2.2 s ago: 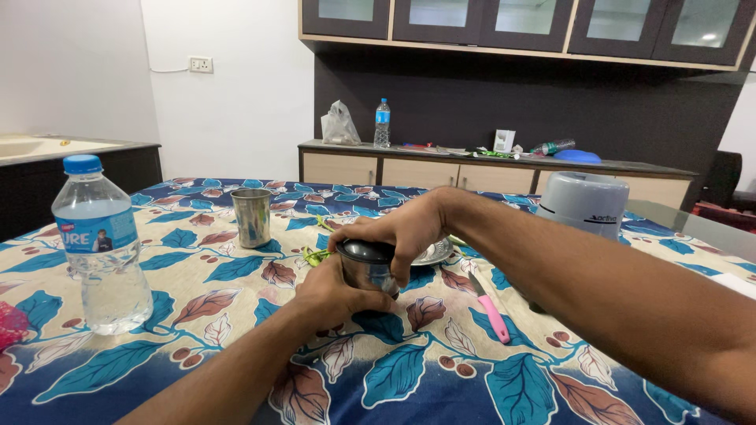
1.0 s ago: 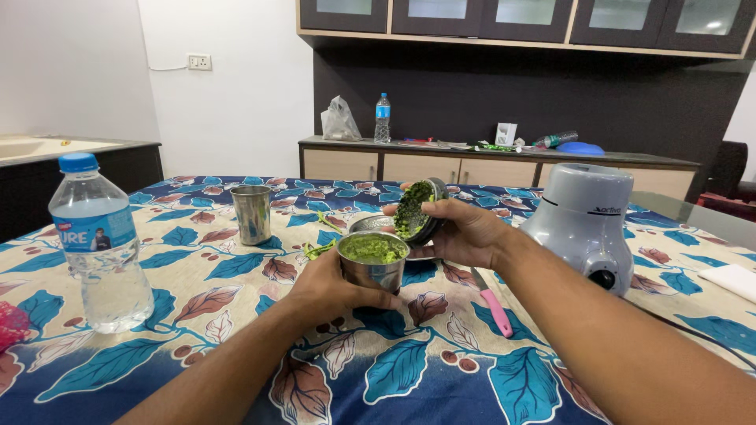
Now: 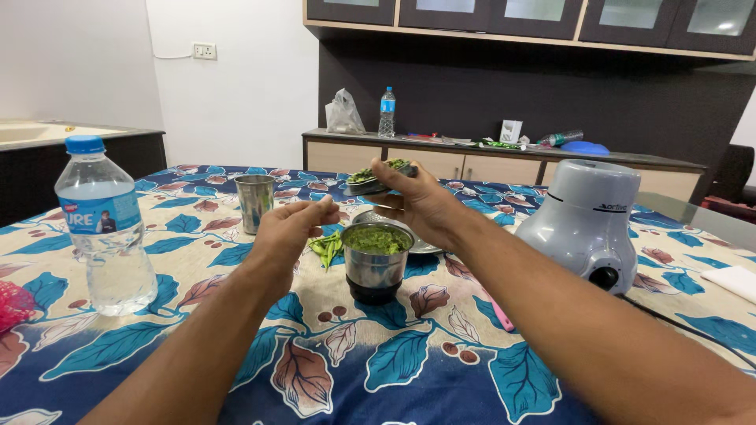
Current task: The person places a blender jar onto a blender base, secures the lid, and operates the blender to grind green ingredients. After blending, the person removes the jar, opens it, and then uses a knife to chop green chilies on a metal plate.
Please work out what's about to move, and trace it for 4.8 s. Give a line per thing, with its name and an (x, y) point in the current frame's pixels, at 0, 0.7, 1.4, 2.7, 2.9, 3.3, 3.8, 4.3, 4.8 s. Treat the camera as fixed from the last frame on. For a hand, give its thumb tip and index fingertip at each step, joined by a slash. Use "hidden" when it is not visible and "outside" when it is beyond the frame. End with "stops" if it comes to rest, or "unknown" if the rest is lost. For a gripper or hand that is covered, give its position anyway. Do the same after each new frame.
steel blender jar with green paste: (377, 262) (377, 262) (377, 262) (289, 225) (285, 233) (279, 241) stops
round dark jar lid: (380, 178) (270, 221) (238, 240) (227, 243) stops
round steel plate: (399, 229) (399, 229) (399, 229) (399, 229) (397, 231) (403, 231) (403, 241) (424, 278) (424, 278)
left hand: (329, 199)/(338, 209) (233, 219)/(237, 227) (237, 250)/(194, 246) (316, 237)/(265, 218) (309, 244)/(257, 227) (304, 250)/(242, 233) (315, 234)/(231, 184) (385, 234)/(364, 210) (411, 250)/(383, 220)
right hand: (378, 164)/(374, 178) (312, 227)/(320, 188) (397, 210)/(384, 176) (388, 270)/(406, 229) (405, 259)/(425, 229) (428, 260)/(448, 237) (434, 249)/(437, 256) (518, 286)/(509, 299) (575, 220)/(615, 190)

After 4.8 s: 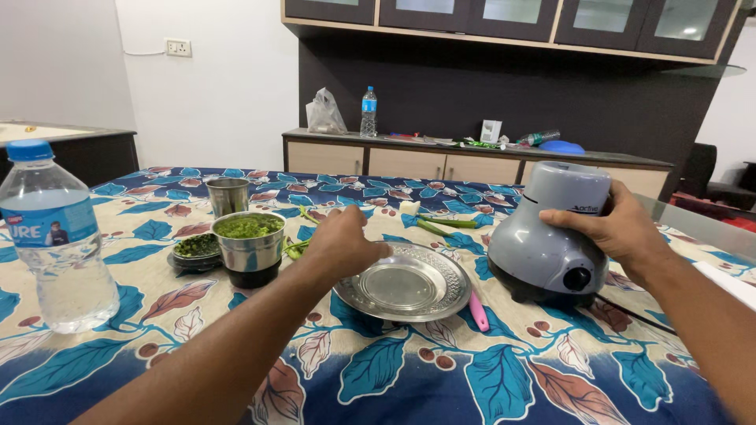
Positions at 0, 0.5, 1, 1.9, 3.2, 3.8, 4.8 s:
round steel plate: (403, 282) (398, 281) (399, 281) (395, 312) (428, 309) (424, 318) (424, 318)
grey blender base: (553, 234) (576, 222) (582, 230) stops
pink-handled knife: (475, 302) (475, 302) (475, 302) (471, 298) hidden (471, 266) (464, 272)
bunch of green chilies: (295, 248) hidden hidden hidden (365, 258) (322, 274) (322, 274)
left hand: (388, 253)/(360, 223) (344, 270)/(328, 248) (338, 282)/(338, 273) (346, 236)/(300, 221) (360, 267)/(353, 258) (340, 253)/(344, 247) (364, 231)/(367, 234)
right hand: (549, 220)/(587, 190) (575, 205)/(601, 181) (588, 200)/(614, 190) (473, 304)/(481, 296) (470, 286)/(477, 289) (459, 286)/(478, 292) (454, 284)/(478, 292)

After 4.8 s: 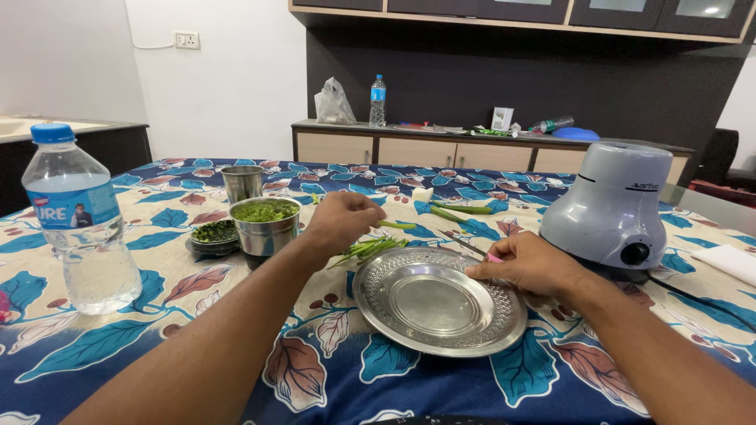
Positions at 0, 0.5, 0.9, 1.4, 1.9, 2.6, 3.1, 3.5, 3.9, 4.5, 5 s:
pink-handled knife: (484, 254) (483, 245) (483, 244) (499, 258) (489, 297) (480, 304) (470, 302) (473, 302) (500, 303) (484, 308) (474, 303)
single green chili: (393, 224) (424, 291) (437, 287) (436, 286) (447, 290) hidden hidden hidden (433, 297) (437, 289) hidden
left hand: (378, 217)/(381, 220) (425, 287)/(419, 275) (426, 290)/(422, 283) (422, 284)/(423, 283) (431, 292)/(434, 287) (435, 290)/(427, 294) (438, 292)/(429, 294) (438, 293)/(429, 296) (426, 281)/(425, 285) (427, 290)/(422, 287) (429, 294)/(423, 292)
right hand: (470, 271)/(494, 278) (475, 260)/(490, 266) (470, 263)/(465, 260) (504, 265)/(506, 266) (490, 307)/(492, 298) (479, 313)/(486, 306) (478, 313)/(480, 313) (483, 323)/(489, 330) (505, 313)/(505, 306) (485, 314)/(490, 306) (473, 311)/(476, 302)

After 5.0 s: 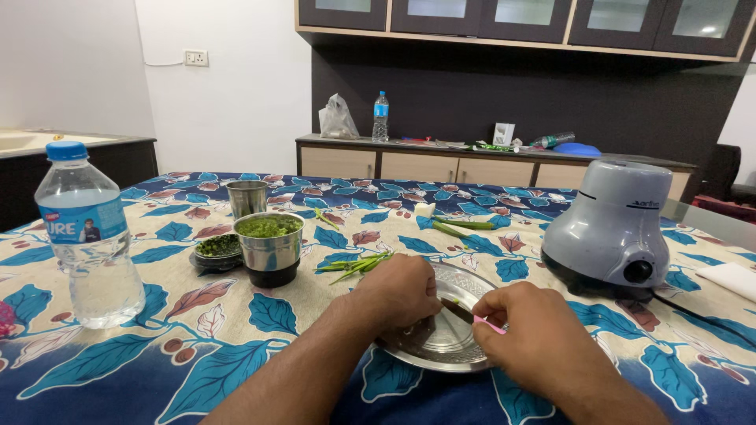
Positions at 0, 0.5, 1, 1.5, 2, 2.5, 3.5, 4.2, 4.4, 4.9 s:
pink-handled knife: (475, 319) (465, 318) (466, 322) (489, 321) (485, 311) (485, 311) (465, 317) (460, 323) (462, 320) (495, 302)
left hand: (429, 309)/(424, 307) (430, 307)/(421, 303) (427, 306)/(422, 305) (425, 313)/(421, 310) (412, 299)/(414, 295) (402, 307)/(405, 303) (414, 301)/(409, 309) (410, 308)/(404, 306) (409, 299)/(406, 303) (412, 301)/(408, 302)
right hand: (474, 326)/(477, 318) (469, 334)/(475, 330) (474, 342)/(480, 337) (494, 331)/(497, 326) (484, 319)/(490, 307) (485, 320)/(492, 310) (463, 328)/(466, 316) (464, 339)/(466, 337) (460, 331)/(462, 316) (504, 310)/(507, 296)

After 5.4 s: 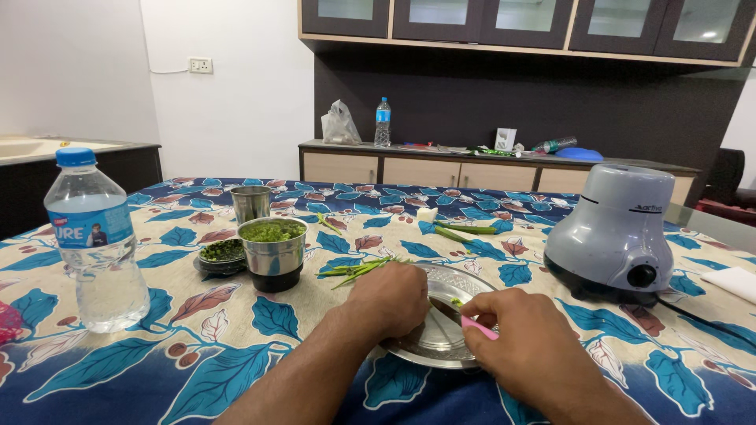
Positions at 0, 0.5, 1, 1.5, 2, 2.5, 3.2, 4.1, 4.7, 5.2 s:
pink-handled knife: (463, 320) (458, 324) (457, 329) (499, 312) (478, 316) (465, 323) (461, 324) (450, 328) (493, 321) (473, 321)
right hand: (462, 330)/(464, 313) (459, 340)/(457, 330) (470, 349)/(474, 353) (512, 326)/(505, 315) (484, 324)/(482, 319) (467, 331)/(468, 322) (463, 331)/(467, 319) (460, 350)/(466, 349) (493, 326)/(494, 323) (483, 338)/(478, 326)

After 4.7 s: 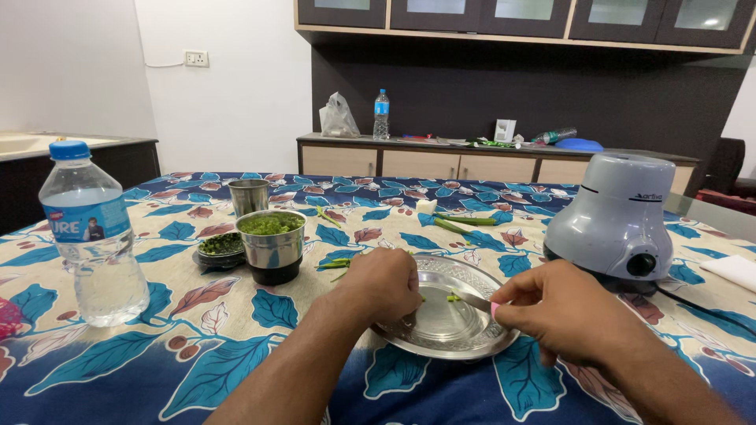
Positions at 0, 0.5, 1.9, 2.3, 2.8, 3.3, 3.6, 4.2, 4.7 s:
pink-handled knife: (491, 308) (472, 308) (454, 313) (454, 316) (469, 315) (489, 304) (458, 307) (456, 310) (454, 313)
right hand: (492, 313)/(493, 311) (482, 325)/(477, 313) (455, 332)/(459, 328) (458, 333)/(465, 340) (477, 330)/(478, 322) (497, 317)/(498, 306) (463, 316)/(464, 313) (456, 320)/(463, 311) (456, 323)/(462, 319)

